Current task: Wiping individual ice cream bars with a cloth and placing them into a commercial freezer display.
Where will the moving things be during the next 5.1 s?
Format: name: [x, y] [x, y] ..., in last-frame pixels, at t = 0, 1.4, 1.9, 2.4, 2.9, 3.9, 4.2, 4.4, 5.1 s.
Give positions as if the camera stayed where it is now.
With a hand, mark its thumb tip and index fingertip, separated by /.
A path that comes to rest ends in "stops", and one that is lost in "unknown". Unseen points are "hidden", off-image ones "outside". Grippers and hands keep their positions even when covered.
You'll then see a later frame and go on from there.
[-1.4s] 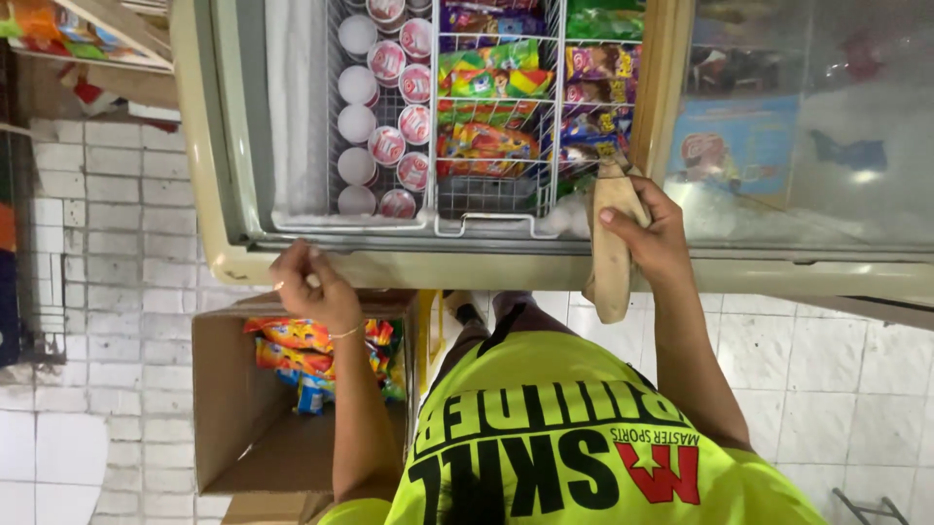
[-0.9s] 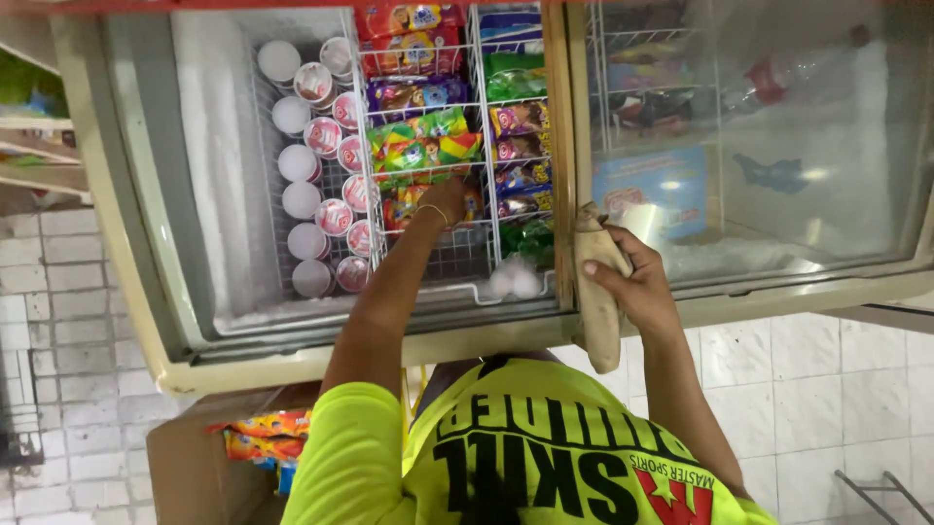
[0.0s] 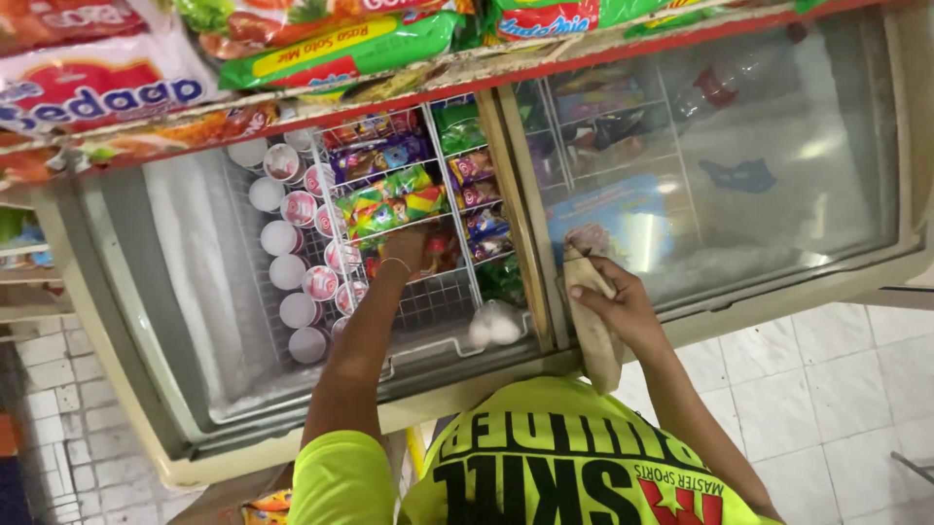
beige cloth: [593, 318] [521, 355] [528, 335] [523, 321] [501, 320] [483, 328] [439, 304] [475, 336] [396, 315]
orange-red wrapped ice cream bar: [426, 251] [401, 376] [413, 315] [417, 302] [388, 271] [334, 289] [350, 274] [283, 316] [341, 429]
left hand: [425, 257]/[419, 243] [363, 321]/[359, 298] [344, 278]/[363, 272] [348, 258]/[360, 256] [392, 266]/[436, 219] [344, 266]/[375, 240] [355, 261]/[404, 239] [294, 299]/[325, 262] [337, 353]/[394, 336]
right hand: [574, 293]/[576, 267] [507, 354]/[489, 326] [513, 322]/[502, 291] [506, 300]/[499, 274] [493, 292]/[486, 254] [465, 341]/[440, 310] [425, 323]/[404, 284] [463, 354]/[437, 329] [382, 323]/[365, 299]

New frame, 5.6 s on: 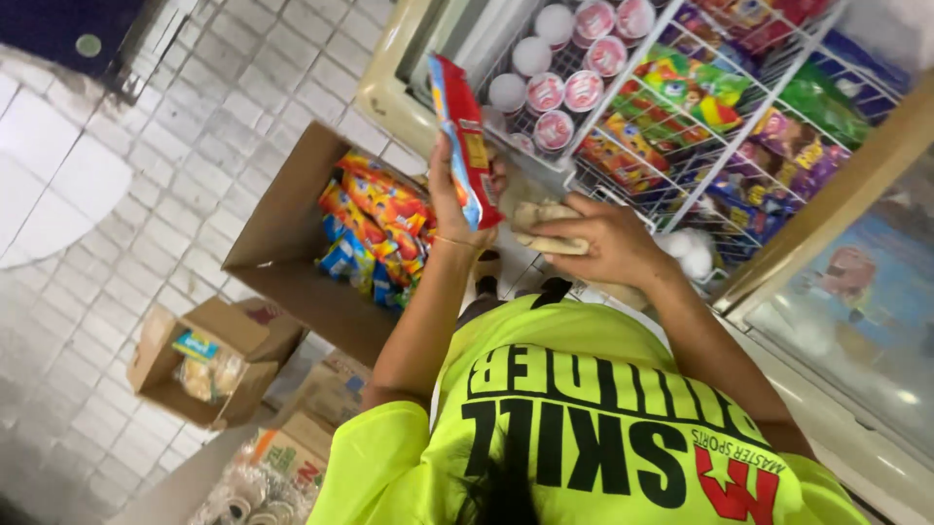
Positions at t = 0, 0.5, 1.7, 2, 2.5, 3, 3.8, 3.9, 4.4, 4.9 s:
beige cloth: [552, 233] [639, 219] [828, 343] [835, 335] [827, 344] [790, 298] [765, 294] [758, 293] [738, 238] [725, 192]
orange-red wrapped ice cream bar: [464, 141] [380, 196] hidden hidden hidden hidden hidden hidden hidden hidden
orange-red wrapped ice cream bar: [620, 157] [620, 157] [620, 157] [620, 157] [620, 157] [606, 164] [629, 151] [628, 151] [723, 150] [787, 108]
left hand: [437, 138]/[478, 132] [374, 197]/[360, 204] [579, 166]/[580, 152] [565, 171]/[562, 151] [580, 152]/[578, 146] [571, 161]/[561, 150] [594, 139]/[590, 133] [606, 137]/[598, 131] [636, 144]/[652, 132] [620, 92]/[665, 106]
right hand: [552, 266]/[537, 230] [625, 206]/[636, 174] [864, 327]/[876, 311] [874, 319]/[882, 303] [869, 322]/[876, 307] [825, 268]/[829, 246] [797, 268]/[798, 246] [790, 268]/[792, 243] [783, 211]/[778, 180] [778, 165]/[782, 122]

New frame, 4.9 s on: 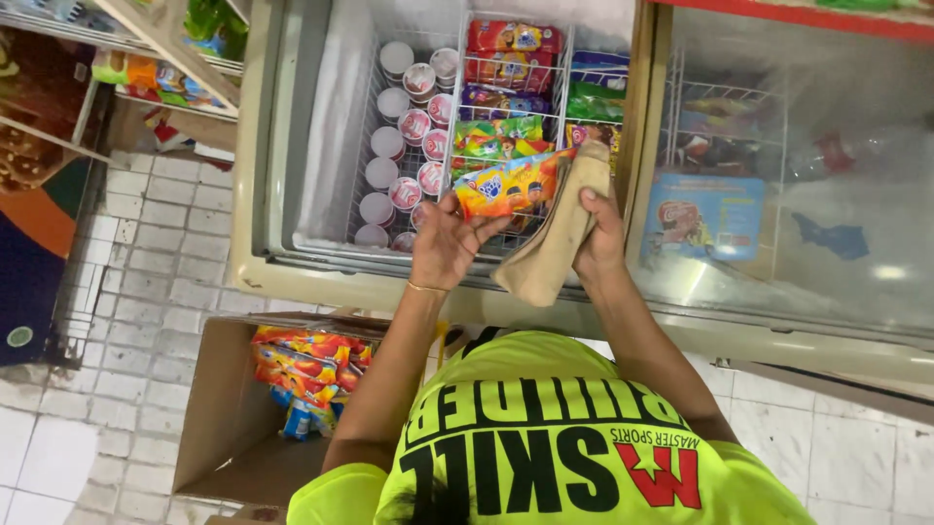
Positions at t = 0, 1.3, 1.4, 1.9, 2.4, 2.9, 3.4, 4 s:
beige cloth: [559, 230] [508, 252] [496, 234] [541, 219] [473, 263] [504, 246] [490, 246] [551, 243]
orange-red wrapped ice cream bar: [511, 184] [479, 157] [494, 159] [480, 196] [407, 181] [477, 223] [448, 265] [279, 360]
left hand: [425, 200]/[467, 193] [456, 184]/[483, 176] [456, 193]/[486, 186] [463, 203]/[463, 166] [384, 189]/[440, 161] [442, 206]/[491, 214] [420, 241]/[476, 259] [279, 349]/[273, 345]
right hand: [580, 197]/[572, 160] [499, 235]/[495, 204] [476, 240]/[474, 205] [523, 174]/[523, 150] [455, 275]/[448, 242] [484, 259]/[476, 223] [470, 257]/[470, 218] [539, 211]/[542, 196]

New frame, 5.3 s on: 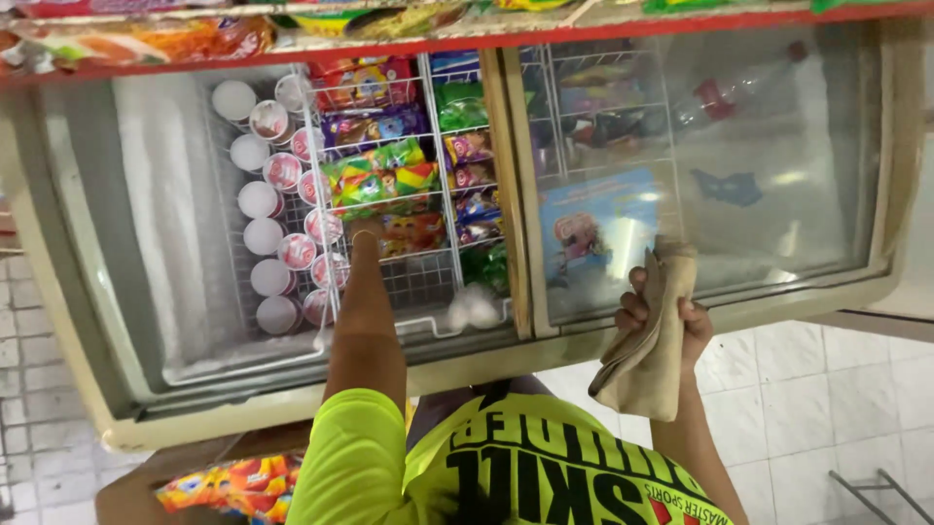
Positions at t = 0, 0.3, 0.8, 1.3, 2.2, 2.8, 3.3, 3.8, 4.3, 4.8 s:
beige cloth: [651, 335] [639, 312] [590, 306] [391, 317] [357, 369] [378, 358] [351, 440] [372, 430] [448, 363] [535, 332]
orange-red wrapped ice cream bar: [409, 233] [406, 240] [404, 232] [346, 333] [249, 362] [348, 374] [268, 386] [191, 486] [199, 462] hidden
left hand: [398, 214]/[390, 195] [386, 227]/[372, 228] [401, 223]/[383, 209] [355, 307]/[350, 285] [244, 336]/[288, 290] [302, 339]/[363, 303] [227, 386]/[268, 341] [172, 502]/[163, 480] [213, 446]/[176, 466] [392, 222]/[394, 218]
right hand: [687, 307]/[654, 263] [673, 283]/[639, 244] [613, 275]/[585, 246] [372, 319]/[360, 282] [366, 384]/[338, 371] [369, 378]/[344, 347] [340, 444]/[310, 423] [363, 438]/[331, 419] [432, 357]/[419, 324] [533, 299]/[520, 260]

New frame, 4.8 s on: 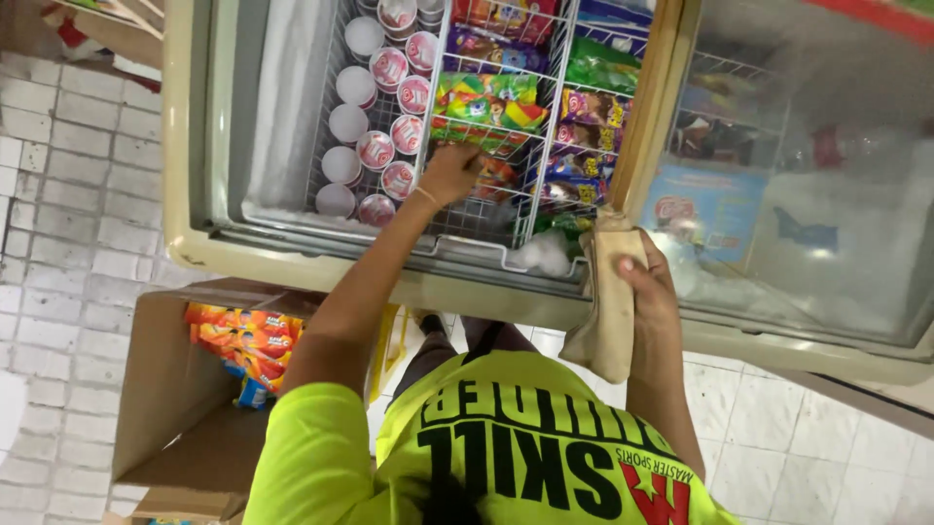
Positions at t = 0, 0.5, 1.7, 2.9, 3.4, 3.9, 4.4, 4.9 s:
beige cloth: [607, 296] [663, 284] [486, 208] [487, 300] [425, 245] [392, 309] [501, 280] [498, 291]
orange-red wrapped ice cream bar: [489, 175] [477, 176] [442, 209] [408, 194] [392, 242] [316, 251] [256, 314] [279, 287]
left hand: [482, 162]/[483, 160] [502, 162]/[492, 156] [419, 228]/[408, 222] [368, 167]/[382, 149] [329, 198]/[396, 165] [238, 238]/[284, 204] [209, 313]/[211, 308] [233, 292]/[237, 288]
right hand: [623, 262]/[613, 226] [709, 248]/[664, 221] [468, 200]/[473, 161] [477, 319]/[454, 284] [404, 249]/[395, 204] [405, 335]/[370, 311] [486, 283]/[481, 247] [482, 298]/[479, 261]

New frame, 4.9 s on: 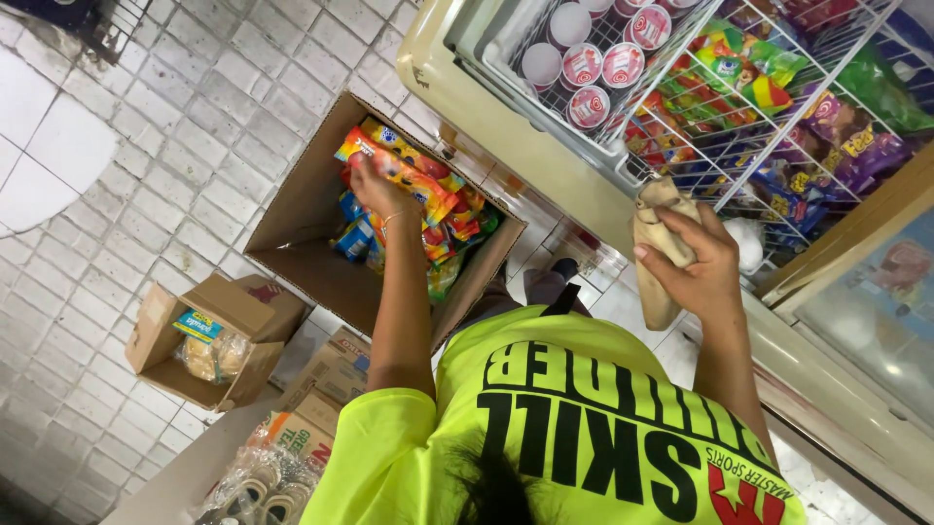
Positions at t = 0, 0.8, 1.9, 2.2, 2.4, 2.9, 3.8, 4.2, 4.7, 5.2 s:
beige cloth: [661, 248] [700, 190] [742, 163] [732, 185] [705, 146] [569, 235] [692, 214] [844, 255] [785, 275] [808, 265]
orange-red wrapped ice cream bar: [397, 172] [609, 187] [688, 170] [645, 152] [625, 147] [441, 149] [384, 156] [391, 165] stops
left hand: [360, 155]/[361, 155] [592, 125]/[610, 117] [692, 107]/[693, 97] [632, 87]/[648, 93] [605, 85]/[612, 81] [390, 122]/[401, 113] [367, 143]/[338, 147] [355, 153]/[333, 143] [661, 110]/[642, 115] [647, 133]/[643, 125]
right hand: [637, 250]/[659, 212] [676, 189]/[717, 150] [740, 157]/[773, 120] [722, 176]/[736, 137] [703, 184]/[706, 137] [585, 265]/[551, 249] [686, 224]/[693, 195] [932, 264]/[859, 185] [843, 255]/[804, 222] [857, 245]/[815, 218]

